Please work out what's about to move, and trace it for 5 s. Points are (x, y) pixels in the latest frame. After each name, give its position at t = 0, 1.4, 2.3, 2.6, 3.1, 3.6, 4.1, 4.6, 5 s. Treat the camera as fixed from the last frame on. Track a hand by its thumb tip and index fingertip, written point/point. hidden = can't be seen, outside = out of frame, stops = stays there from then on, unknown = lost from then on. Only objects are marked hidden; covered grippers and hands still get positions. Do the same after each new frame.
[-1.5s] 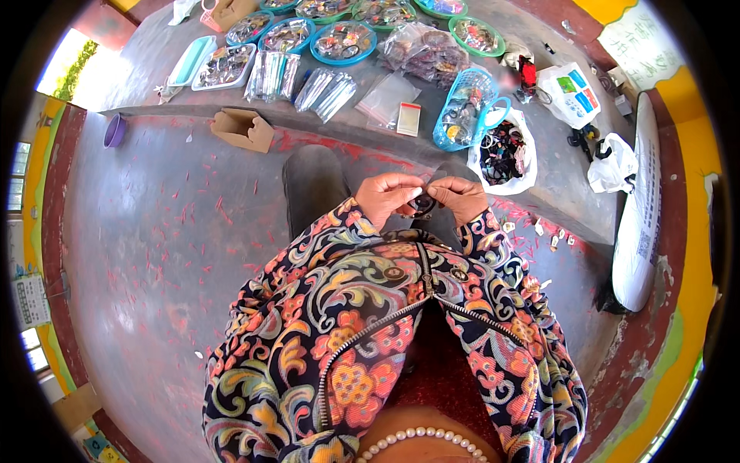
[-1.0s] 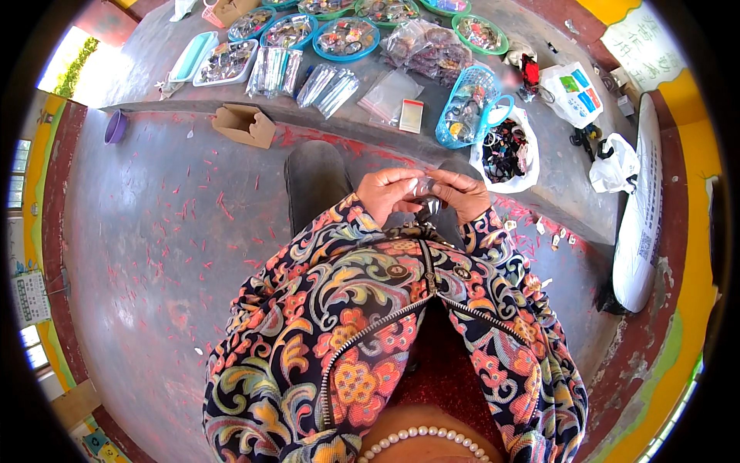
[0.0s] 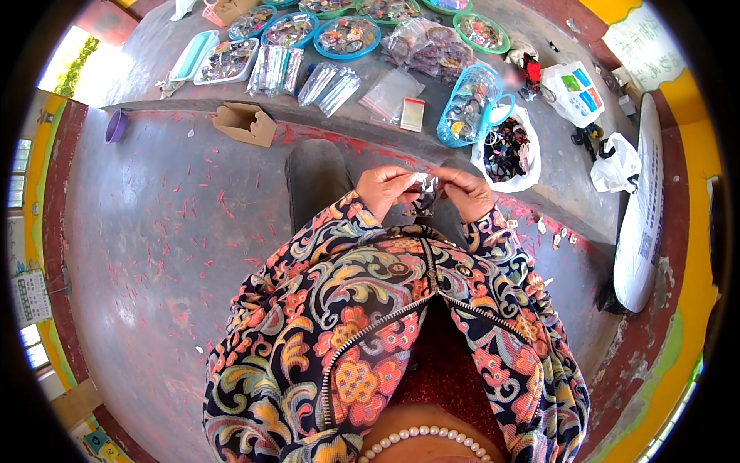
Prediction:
dark hair tie with beads: (423, 200) (416, 205) (410, 178) (424, 188) (424, 195) (421, 197) (422, 195) (414, 193) (420, 192)
small clear plastic bag: (423, 193) (417, 199) (411, 181) (424, 190) (424, 194) (422, 196) (422, 195) (415, 193) (421, 188)
left hand: (412, 176)/(417, 178) (414, 178)/(414, 188) (402, 168)/(413, 166) (413, 177)/(423, 175) (414, 179)/(424, 180) (417, 186)/(423, 183) (416, 190)/(422, 188) (410, 176)/(415, 176) (407, 173)/(418, 177)
right hand: (442, 184)/(436, 174) (428, 196)/(426, 193) (432, 201)/(432, 185) (441, 177)/(436, 171) (439, 179)/(433, 175) (436, 177)/(433, 177) (442, 169)/(437, 172) (429, 184)/(428, 184) (434, 176)/(430, 176)

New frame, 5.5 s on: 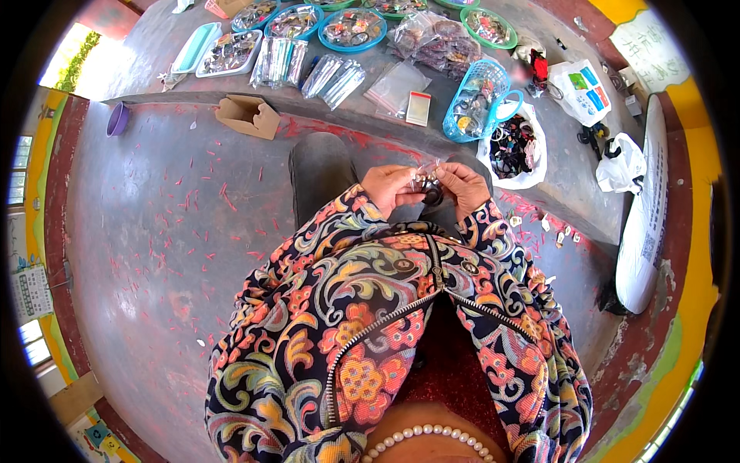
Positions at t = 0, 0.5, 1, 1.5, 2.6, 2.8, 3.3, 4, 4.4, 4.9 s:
dark hair tie with beads: (430, 191) (429, 192) (426, 192) (423, 186) (430, 179) (428, 177) (418, 172) (424, 181) stops
small clear plastic bag: (428, 183) (429, 184) (427, 184) (425, 180) (432, 174) (431, 171) (423, 168) (426, 180) stops
left hand: (410, 169)/(421, 174) (418, 170)/(423, 173) (417, 175)/(423, 176) (412, 169)/(419, 169) (424, 182)/(425, 187) (418, 177)/(420, 181) (410, 167)/(415, 167) stops
right hand: (441, 170)/(436, 168) (441, 170)/(438, 169) (442, 169)/(440, 167) (441, 169)/(440, 168) (454, 163)/(451, 167) (452, 166)/(451, 171) (444, 168)/(441, 171) (451, 164)/(445, 171) (457, 162)/(454, 174) (451, 164)/(445, 171)

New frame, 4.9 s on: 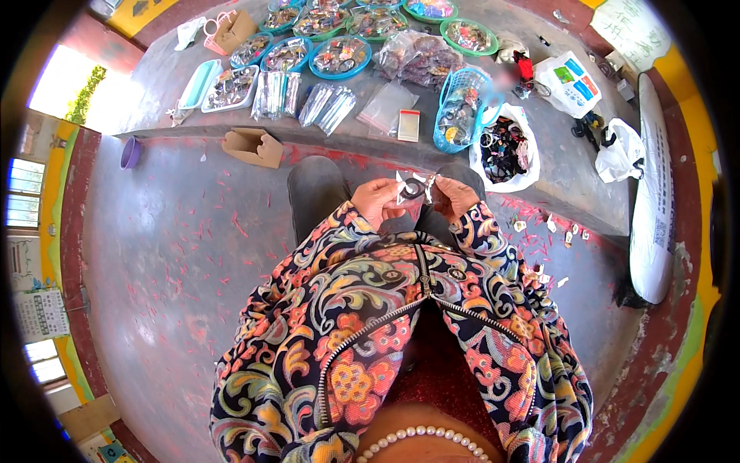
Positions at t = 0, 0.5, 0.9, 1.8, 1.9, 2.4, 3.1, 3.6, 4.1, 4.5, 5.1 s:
dark hair tie with beads: (410, 189) (411, 188) (457, 154) (467, 121) (467, 121) (467, 121) hidden hidden hidden hidden hidden
small clear plastic bag: (414, 189) (416, 189) (459, 159) (467, 122) (467, 122) (467, 122) hidden hidden hidden hidden hidden
stack of small plastic bags with red strip: (408, 126) (408, 126) (408, 126) (408, 126) (408, 126) (408, 126) (410, 124) (394, 123) (401, 194) (397, 196) (390, 198)
left hand: (398, 184)/(403, 186) (394, 181)/(399, 184) (381, 186)/(387, 190) (392, 196)/(395, 209) (396, 196)/(396, 213) (411, 210)/(412, 227) (415, 213)/(419, 232) (404, 193)/(401, 193) (416, 209)/(421, 204) (416, 201)/(423, 199) (415, 208)/(423, 200)
right hand: (439, 175)/(434, 182) (436, 184)/(432, 191) (475, 168)/(471, 172) (400, 194)/(401, 205) (399, 184)/(404, 195) (415, 150)/(430, 152) (422, 147)/(434, 143) (424, 144)/(424, 141) (428, 196)/(427, 179) (427, 190)/(431, 179) (428, 187)/(432, 183)

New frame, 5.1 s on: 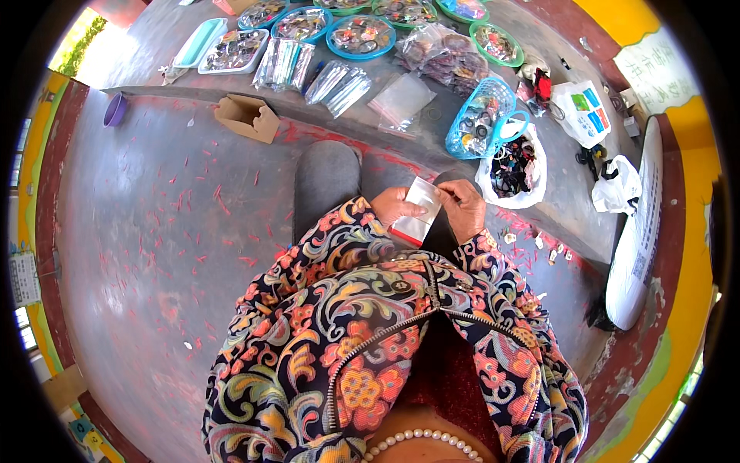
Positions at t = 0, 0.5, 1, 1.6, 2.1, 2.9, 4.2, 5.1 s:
left hand: (422, 212)/(430, 204) (423, 206)/(426, 204) (419, 202)/(424, 197) (417, 209)/(422, 203) (419, 211)/(426, 192) (420, 211)/(427, 190) (419, 223)/(429, 198) (410, 226)/(416, 197)
right hand: (439, 194)/(443, 190) (431, 191)/(436, 187) (433, 201)/(426, 183) (427, 198)/(427, 191) (426, 203)/(422, 193) (428, 195)/(428, 190) (449, 180)/(447, 180) (434, 207)/(433, 204)

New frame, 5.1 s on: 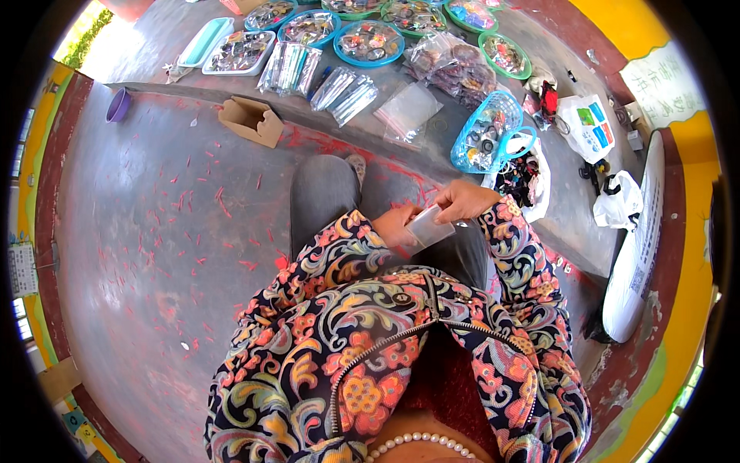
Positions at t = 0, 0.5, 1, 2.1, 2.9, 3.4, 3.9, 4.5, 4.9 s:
stack of small plastic bags with red strip: (425, 229) (433, 141) (429, 123) stops
small clear plastic bag: hidden hidden (408, 159) (431, 212) (433, 209) (437, 204) (432, 198) (437, 213) (434, 209)
left hand: (414, 239)/(421, 211) (413, 217)/(417, 210) (416, 213)/(418, 210) (426, 203)/(428, 204) (426, 205)/(429, 198) (423, 199)/(430, 196) (418, 192)/(423, 192) (425, 209)/(430, 203) (426, 206)/(428, 208)
right hand: (440, 222)/(439, 218) (440, 141)/(440, 152) (447, 138)/(428, 148) (439, 211)/(435, 210) (438, 213)/(443, 217) (453, 209)/(455, 210) (441, 212)/(445, 213) stops

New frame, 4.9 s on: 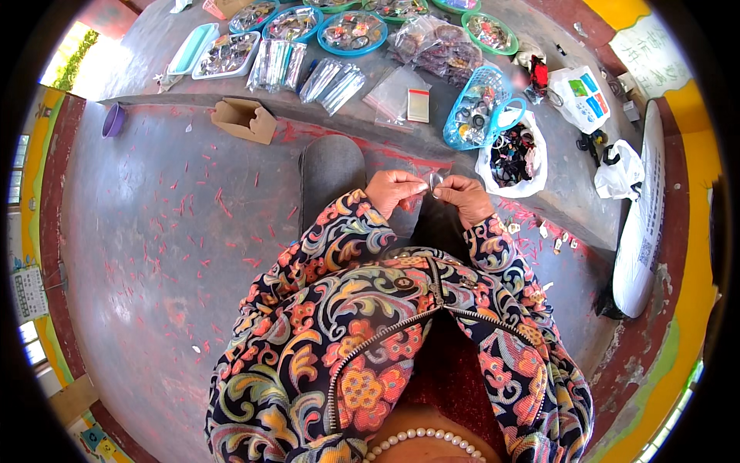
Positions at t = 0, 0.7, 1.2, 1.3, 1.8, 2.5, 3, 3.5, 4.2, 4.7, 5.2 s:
small clear plastic bag: (430, 188) (427, 183) (427, 190) (428, 197) (429, 196) (430, 194) (416, 197) (418, 204) (424, 180) (423, 181) (427, 189)
left hand: (421, 185)/(424, 187) (420, 185)/(415, 159) (421, 191)/(422, 176) (422, 191)/(419, 179) (424, 202)/(423, 197) (420, 187)/(423, 183) (416, 200)/(418, 196) (413, 205)/(421, 195) (418, 190)/(418, 153) (414, 177)/(424, 178) (419, 183)/(426, 181)
right hand: (439, 191)/(438, 189) (437, 192)/(437, 191) (434, 195)/(437, 195) (433, 195)/(436, 195) (435, 198)/(435, 197) (442, 190)/(439, 189) (424, 202)/(422, 189) (425, 212)/(423, 204) (437, 190)/(432, 197) (446, 179)/(428, 179) (442, 183)/(430, 195)

